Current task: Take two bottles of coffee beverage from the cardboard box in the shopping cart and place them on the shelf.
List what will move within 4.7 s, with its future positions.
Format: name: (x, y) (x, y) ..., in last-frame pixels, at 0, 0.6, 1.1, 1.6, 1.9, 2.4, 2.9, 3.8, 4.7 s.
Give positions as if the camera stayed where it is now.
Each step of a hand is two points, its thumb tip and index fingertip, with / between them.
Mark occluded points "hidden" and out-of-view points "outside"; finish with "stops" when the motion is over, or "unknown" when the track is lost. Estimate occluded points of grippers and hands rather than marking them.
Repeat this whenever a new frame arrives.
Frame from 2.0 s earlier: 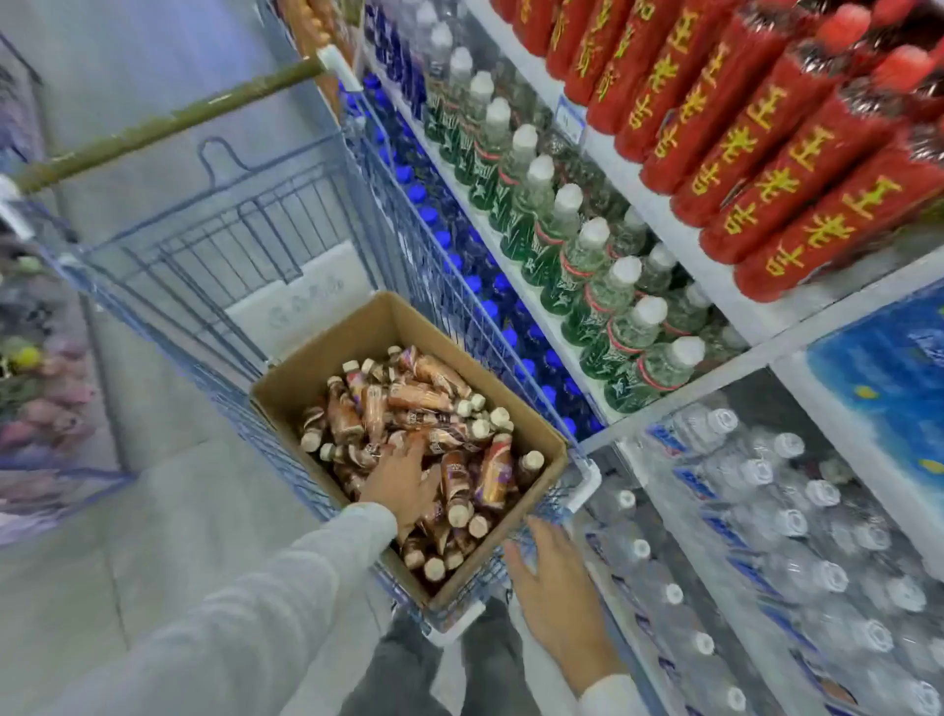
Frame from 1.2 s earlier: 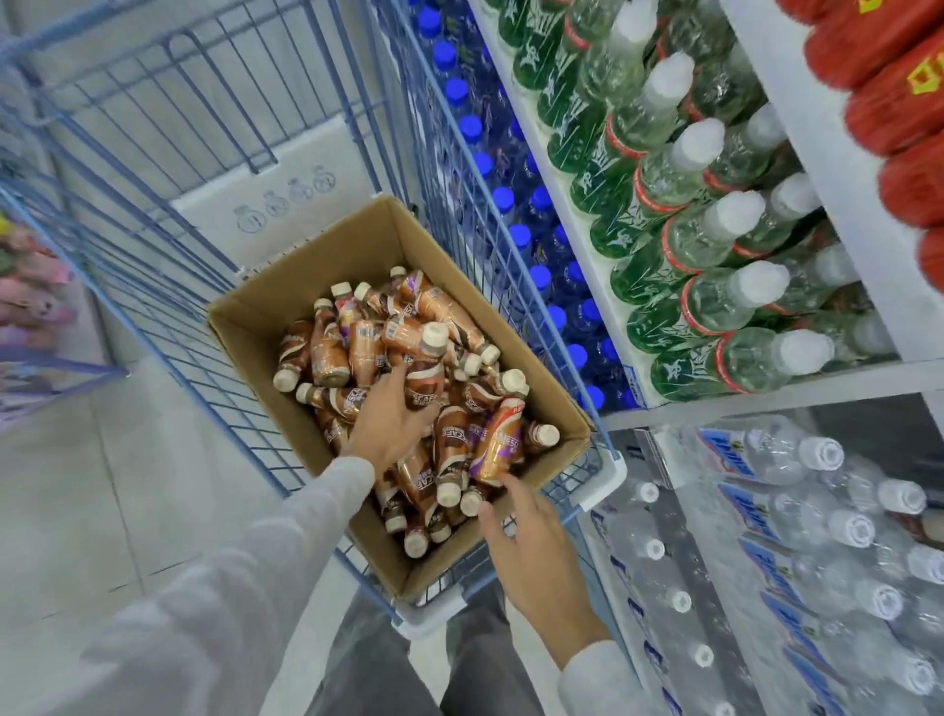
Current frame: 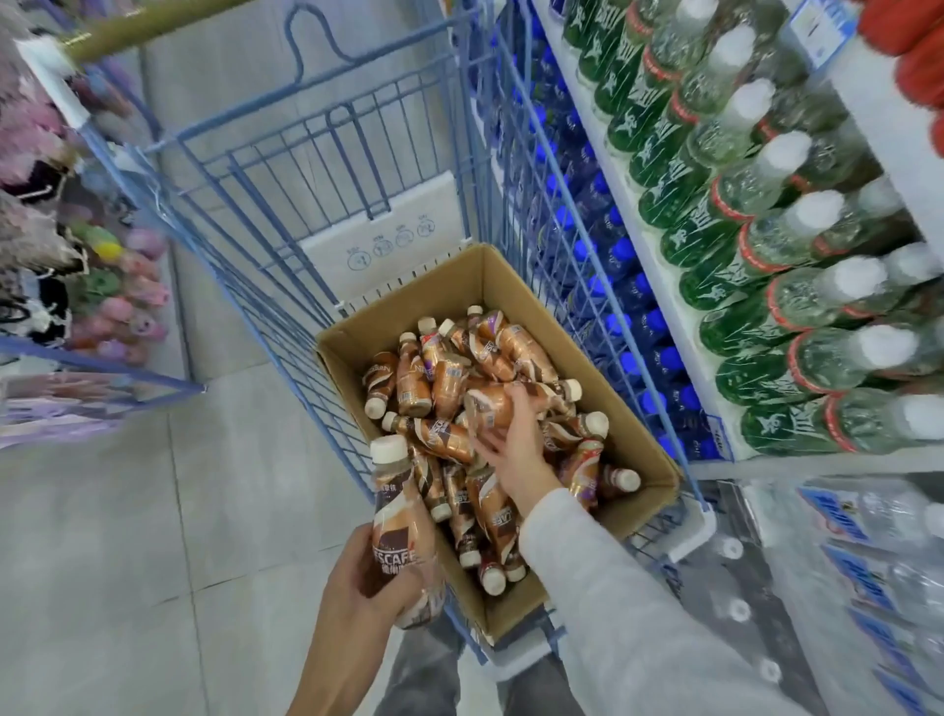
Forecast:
brown Nescafe coffee bottle: (403, 531) (780, 622) hidden hidden hidden hidden hidden hidden hidden
brown Nescafe coffee bottle: (513, 402) (934, 706) hidden hidden hidden hidden hidden hidden hidden
left hand: (427, 582)/(417, 538) (751, 659)/(787, 622) outside unknown
right hand: (499, 385)/(496, 396) outside/(862, 628) unknown

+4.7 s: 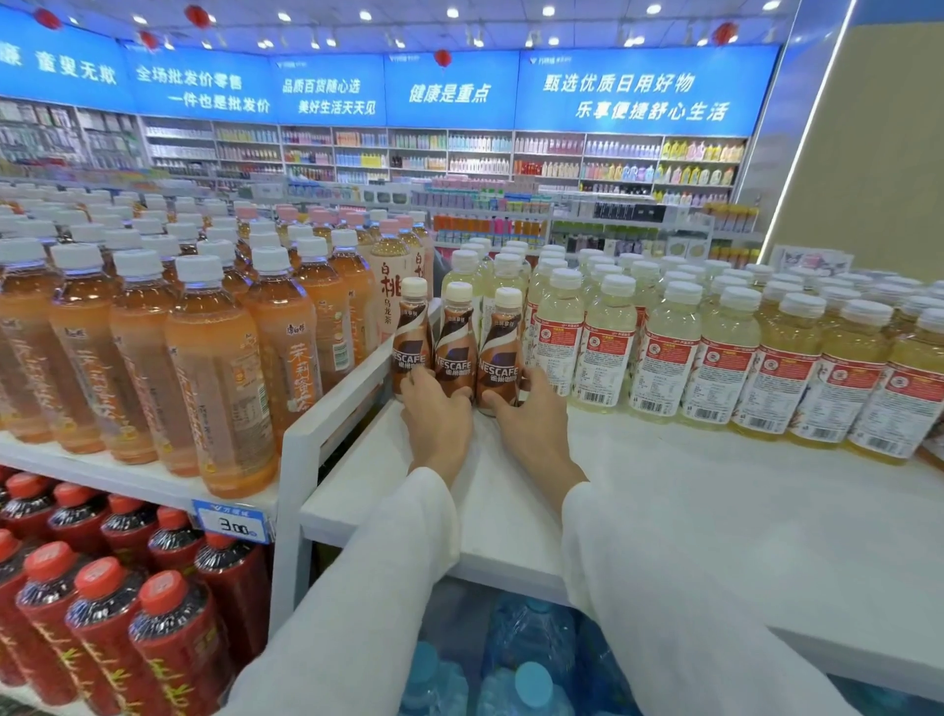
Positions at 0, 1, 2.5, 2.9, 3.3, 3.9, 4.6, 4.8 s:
left hand: (462, 387)/(433, 371) (447, 417)/(418, 400) outside outside outside unknown
right hand: (488, 392)/(510, 369) (502, 413)/(539, 381) outside outside outside outside outside outside

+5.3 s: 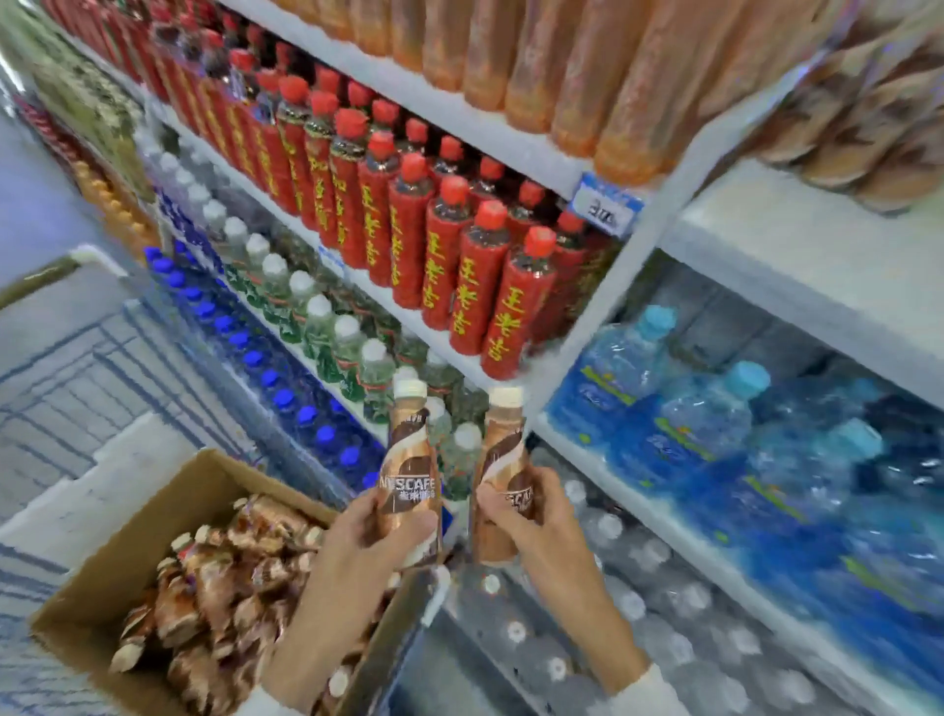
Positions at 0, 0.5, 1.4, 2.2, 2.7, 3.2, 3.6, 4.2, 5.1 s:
brown Nescafe coffee bottle: (409, 475) outside outside outside outside outside outside outside outside
brown Nescafe coffee bottle: (501, 475) outside outside outside outside outside outside outside outside
left hand: (449, 525)/(428, 506) outside/(925, 474) outside outside outside outside outside outside (933, 401)/(893, 360)
right hand: (479, 492)/(496, 476) outside outside outside outside outside outside outside outside

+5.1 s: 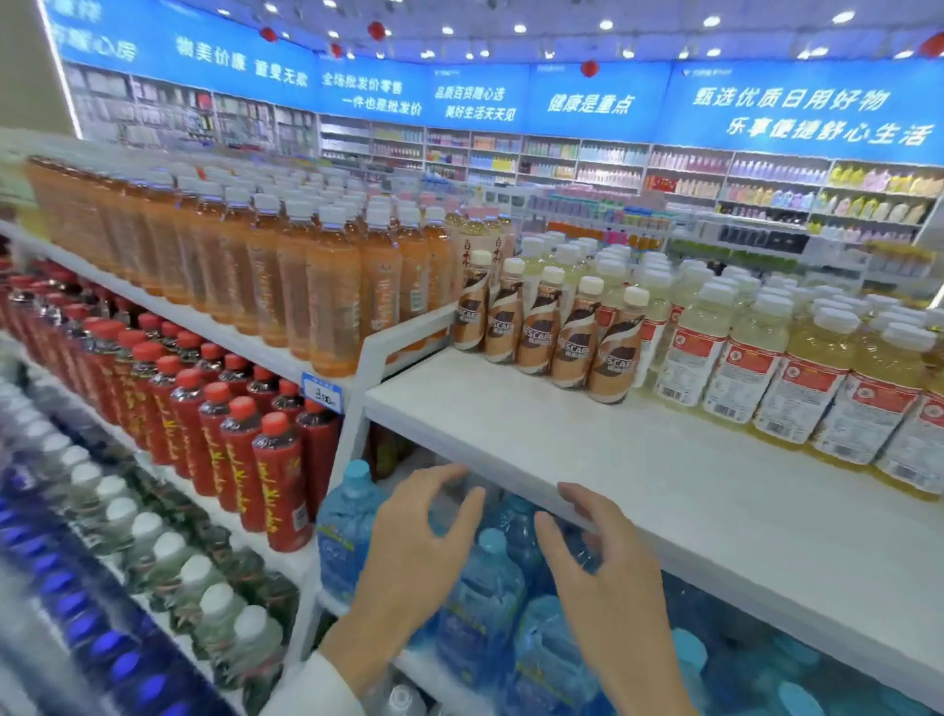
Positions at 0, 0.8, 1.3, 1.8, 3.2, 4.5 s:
brown Nescafe coffee bottle: hidden hidden outside outside outside (487, 461)
brown Nescafe coffee bottle: hidden hidden hidden hidden outside (576, 487)
left hand: (473, 499)/(465, 474) outside outside outside outside (505, 528)/(498, 487)
right hand: (529, 521)/(542, 488) outside outside outside outside (539, 512)/(567, 490)

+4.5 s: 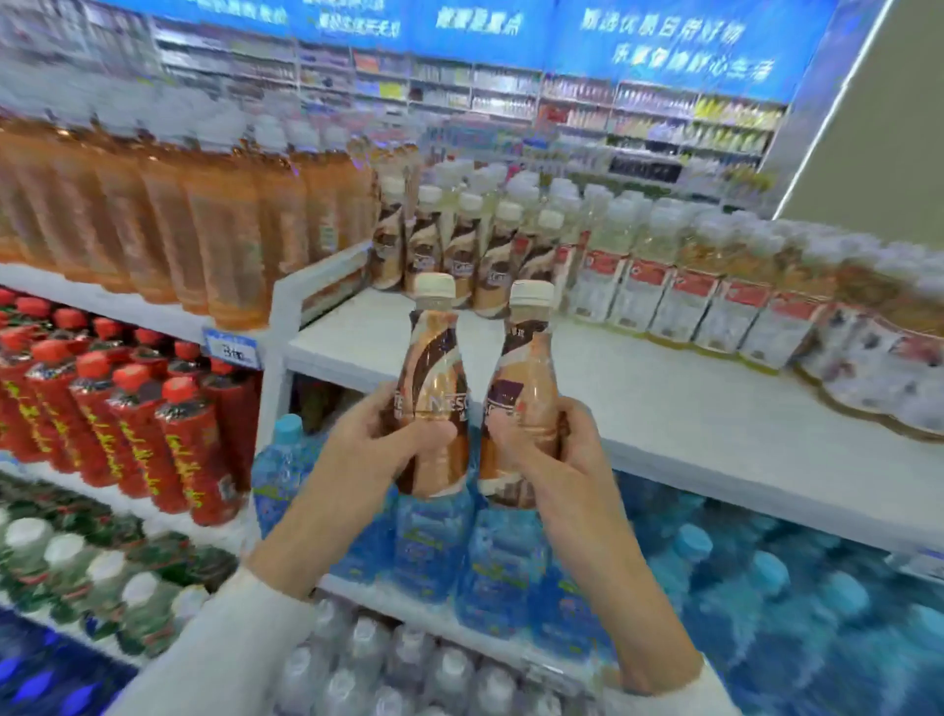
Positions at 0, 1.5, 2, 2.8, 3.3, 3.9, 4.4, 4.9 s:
brown Nescafe coffee bottle: (432, 388) (537, 329) (535, 327) (370, 254) stops
brown Nescafe coffee bottle: (521, 396) (591, 342) (590, 339) (412, 262) stops
left hand: (458, 446)/(445, 411) (541, 386)/(520, 337) (545, 383)/(520, 330) (378, 301)/(359, 268) (375, 285)/(355, 264) (374, 281)/(353, 261) (381, 292)/(350, 268) (316, 420)/(298, 398)
right hand: (492, 422)/(511, 402) (565, 389)/(595, 352) (563, 387)/(601, 361) (397, 300)/(424, 283) (393, 293)/(422, 280) (396, 293)/(423, 277) (403, 307)/(436, 287) (414, 416)/(423, 379)

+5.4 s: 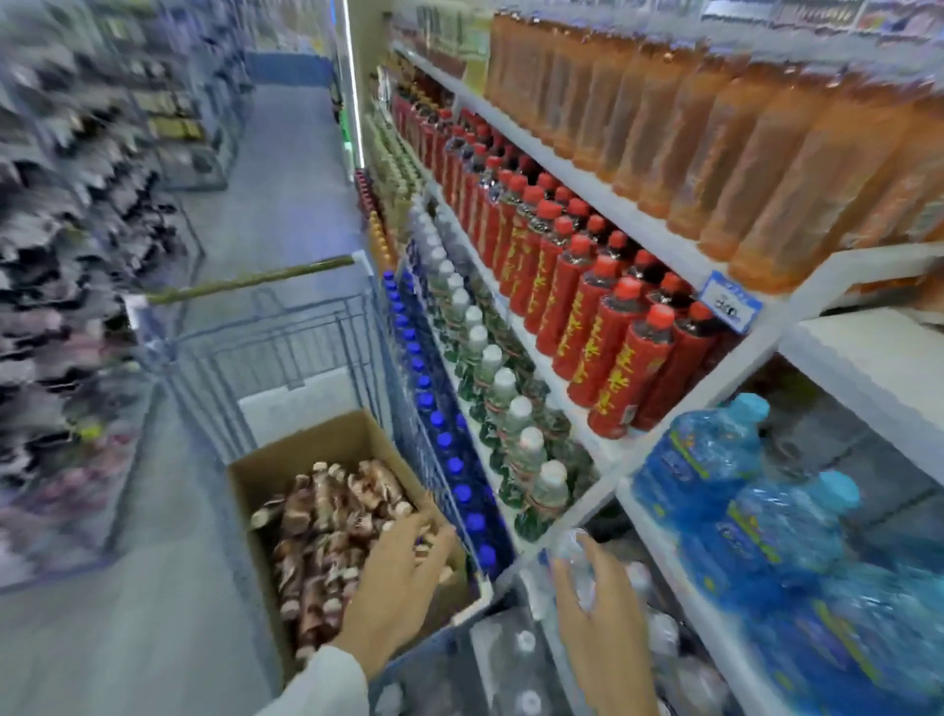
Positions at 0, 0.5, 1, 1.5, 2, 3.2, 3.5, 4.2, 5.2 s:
brown Nescafe coffee bottle: hidden (406, 541) (406, 541) (386, 524) (253, 561) (286, 490) (376, 455) (925, 585) outside
brown Nescafe coffee bottle: hidden hidden hidden hidden (360, 538) (363, 470) (452, 451) outside outside
left hand: (449, 527)/(443, 517) (332, 548)/(320, 556) (410, 534)/(399, 520) (390, 525)/(379, 519) (254, 532)/(265, 535) (283, 457)/(301, 461) (378, 412)/(393, 425) outside outside
right hand: (553, 557)/(570, 529) (411, 553)/(430, 553) (417, 567)/(427, 557) (413, 559)/(424, 554) (347, 538)/(351, 529) (351, 490)/(372, 464) (433, 476)/(456, 457) outside outside

